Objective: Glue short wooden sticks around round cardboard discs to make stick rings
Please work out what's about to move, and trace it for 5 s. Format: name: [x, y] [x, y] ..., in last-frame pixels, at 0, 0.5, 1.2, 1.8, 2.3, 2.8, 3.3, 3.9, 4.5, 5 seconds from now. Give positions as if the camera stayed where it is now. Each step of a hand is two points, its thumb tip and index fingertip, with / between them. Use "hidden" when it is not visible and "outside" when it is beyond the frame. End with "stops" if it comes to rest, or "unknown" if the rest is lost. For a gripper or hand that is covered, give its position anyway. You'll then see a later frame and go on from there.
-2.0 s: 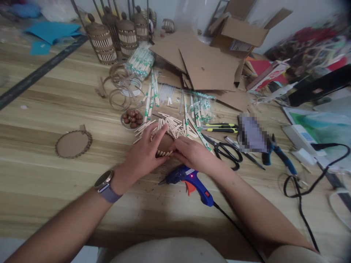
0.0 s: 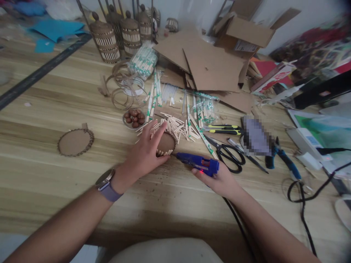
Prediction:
blue hot glue gun: [200, 164] [200, 164] [202, 163] [193, 181] stops
short wooden stick: hidden hidden hidden hidden hidden hidden [176, 127] [175, 150] [172, 151] [171, 151]
right hand: [191, 169]/[190, 170] [190, 168]/[187, 167] [192, 167]/[194, 166] [195, 190]/[198, 183] [191, 183]/[191, 171] [185, 131]/[183, 133] [177, 128]/[178, 131] [177, 151]/[175, 149] [174, 152]/[172, 152] [174, 151]/[171, 152]

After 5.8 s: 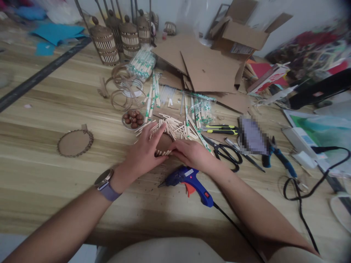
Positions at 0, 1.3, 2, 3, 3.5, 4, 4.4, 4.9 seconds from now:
blue hot glue gun: [188, 179] [214, 162] [198, 164] [197, 164] [196, 165] [200, 171] [187, 182] [185, 180]
right hand: [172, 152]/[169, 152] [205, 173]/[202, 171] [190, 169]/[187, 168] [189, 168]/[188, 169] [189, 168]/[189, 169] [193, 177]/[194, 181] [184, 197]/[187, 176] [185, 185]/[184, 170]

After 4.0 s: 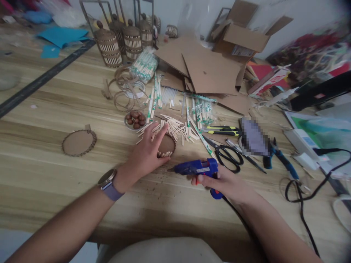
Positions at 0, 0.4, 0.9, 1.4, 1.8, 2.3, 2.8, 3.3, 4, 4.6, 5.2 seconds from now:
blue hot glue gun: [201, 171] [188, 182] [186, 180] [187, 181] [187, 181] [187, 181] [187, 181] [187, 181] [186, 181] [223, 166] [201, 167]
short wooden stick: hidden hidden hidden hidden [182, 133] [174, 152] [172, 154] [171, 154] hidden hidden hidden
right hand: [194, 177]/[195, 182] [185, 197]/[188, 176] [186, 186]/[186, 171] [181, 131]/[180, 133] [180, 136]/[180, 136] [176, 153]/[174, 154] [175, 153]/[173, 154] [175, 152]/[172, 154] [197, 196]/[200, 190] [213, 181]/[213, 178] [192, 170]/[193, 171]

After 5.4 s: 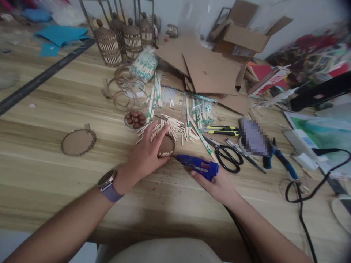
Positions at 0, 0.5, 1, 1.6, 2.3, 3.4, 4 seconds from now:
blue hot glue gun: [200, 166] [198, 166] [197, 166] [197, 166] [189, 190] [186, 188] [186, 188]
right hand: [191, 169]/[192, 171] [190, 169]/[189, 171] [190, 169]/[189, 171] [190, 169]/[190, 171] [187, 198]/[192, 190] [179, 144]/[178, 144] [179, 155]/[175, 154]

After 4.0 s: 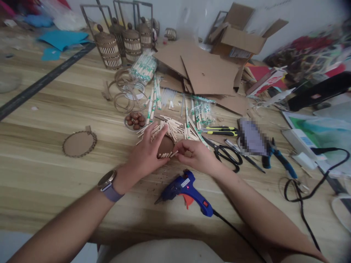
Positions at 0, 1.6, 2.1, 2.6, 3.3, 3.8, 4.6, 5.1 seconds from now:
blue hot glue gun: [185, 188] [185, 188] [185, 188] [185, 188] [193, 187] [202, 168] [195, 171] [194, 171]
left hand: [166, 155]/[168, 125] [172, 160]/[170, 127] [254, 223]/[284, 197] [165, 166]/[164, 141] [163, 156]/[165, 126] stops
right hand: [179, 155]/[175, 155] [181, 147]/[176, 152] unknown

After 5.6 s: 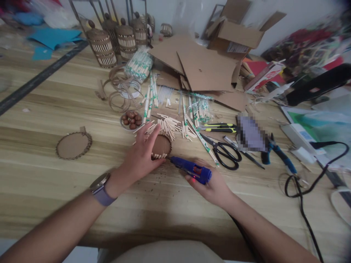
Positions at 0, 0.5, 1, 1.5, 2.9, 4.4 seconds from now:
blue hot glue gun: [192, 169] [191, 181] [183, 185] stops
right hand: [185, 174]/[188, 177] [189, 188]/[194, 181] [185, 188]/[185, 178] [183, 137]/[181, 137] [170, 157]/[169, 156] [191, 202]/[194, 191]

